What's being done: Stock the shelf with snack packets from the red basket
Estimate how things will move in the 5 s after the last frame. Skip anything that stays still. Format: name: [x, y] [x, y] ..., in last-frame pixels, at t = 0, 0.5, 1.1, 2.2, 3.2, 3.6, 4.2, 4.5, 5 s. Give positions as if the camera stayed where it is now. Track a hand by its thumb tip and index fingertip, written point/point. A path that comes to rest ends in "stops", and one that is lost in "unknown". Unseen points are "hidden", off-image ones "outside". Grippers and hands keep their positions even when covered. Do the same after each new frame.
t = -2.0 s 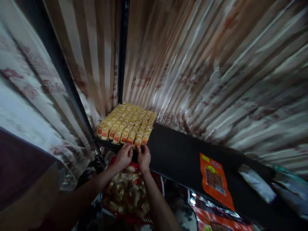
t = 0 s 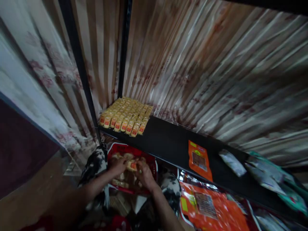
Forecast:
small yellow snack packet with red label: [132, 166] [139, 148] [143, 139] [141, 129] [141, 132] stops
small yellow snack packet with red label: hidden hidden hidden hidden hidden hidden hidden [134, 172] [148, 157]
left hand: [127, 163]/[129, 163] [134, 147]/[134, 146] [138, 142]/[137, 141] [139, 137]/[141, 135] [123, 168]/[124, 170] [122, 190]/[121, 188] unknown
right hand: [138, 173]/[133, 165] [144, 148]/[146, 144] [145, 140]/[145, 141] [142, 133]/[143, 133] [133, 167]/[130, 166] [125, 196]/[122, 180] [126, 190]/[125, 180] [134, 173]/[132, 171] [154, 157]/[153, 157]

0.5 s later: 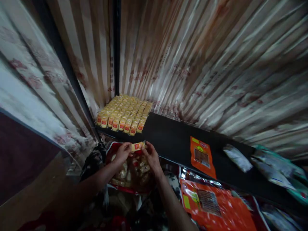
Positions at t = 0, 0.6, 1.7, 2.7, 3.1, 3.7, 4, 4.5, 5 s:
small yellow snack packet with red label: [138, 146] [142, 137] [140, 127] [139, 130] stops
small yellow snack packet with red label: hidden hidden hidden hidden hidden hidden [134, 171] [148, 155] [153, 146]
left hand: [133, 146]/[132, 144] [137, 141]/[135, 140] [137, 135]/[139, 132] [123, 167]/[124, 168] [122, 188]/[122, 187] unknown
right hand: [143, 147]/[145, 142] [143, 138]/[144, 139] [141, 131]/[142, 130] [132, 166]/[130, 165] [126, 195]/[123, 179] [126, 189]/[125, 179] [133, 172]/[132, 170] [154, 155]/[152, 155] [159, 146]/[161, 143]

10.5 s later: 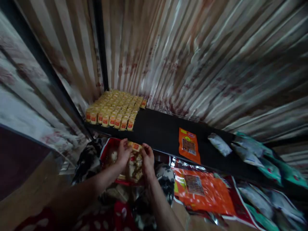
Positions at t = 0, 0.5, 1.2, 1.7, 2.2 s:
small yellow snack packet with red label: [135, 147] [141, 138] [148, 110] [146, 105] [145, 101]
left hand: [131, 146]/[128, 140] [137, 141]/[141, 131] [147, 119]/[148, 117] unknown
right hand: [141, 149]/[142, 144] [142, 144]/[142, 138] [148, 116]/[149, 116] unknown

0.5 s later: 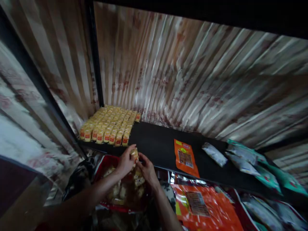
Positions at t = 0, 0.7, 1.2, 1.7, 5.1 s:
small yellow snack packet with red label: [134, 154] [142, 125] [140, 120] [138, 115] [137, 119]
left hand: [132, 158]/[136, 145] [142, 133]/[142, 131] unknown
right hand: [136, 160]/[136, 153] [142, 130]/[143, 129] unknown

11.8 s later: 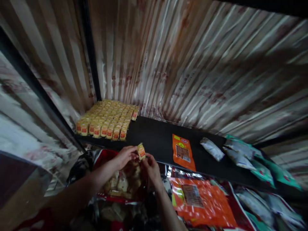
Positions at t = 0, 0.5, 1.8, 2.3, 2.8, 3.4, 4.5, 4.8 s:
small yellow snack packet with red label: [141, 151] [142, 139] [135, 115] [135, 116] stops
left hand: [138, 147]/[138, 151] [137, 139]/[139, 139] [137, 120]/[137, 118] [136, 121]/[136, 118] [139, 122]/[141, 119] [135, 151]/[136, 145] unknown
right hand: [143, 158]/[143, 155] [140, 142]/[140, 140] [136, 118]/[137, 118] [135, 120]/[136, 120] [136, 122]/[136, 120] [136, 142]/[135, 141] [114, 193]/[111, 189] [123, 177]/[123, 174]

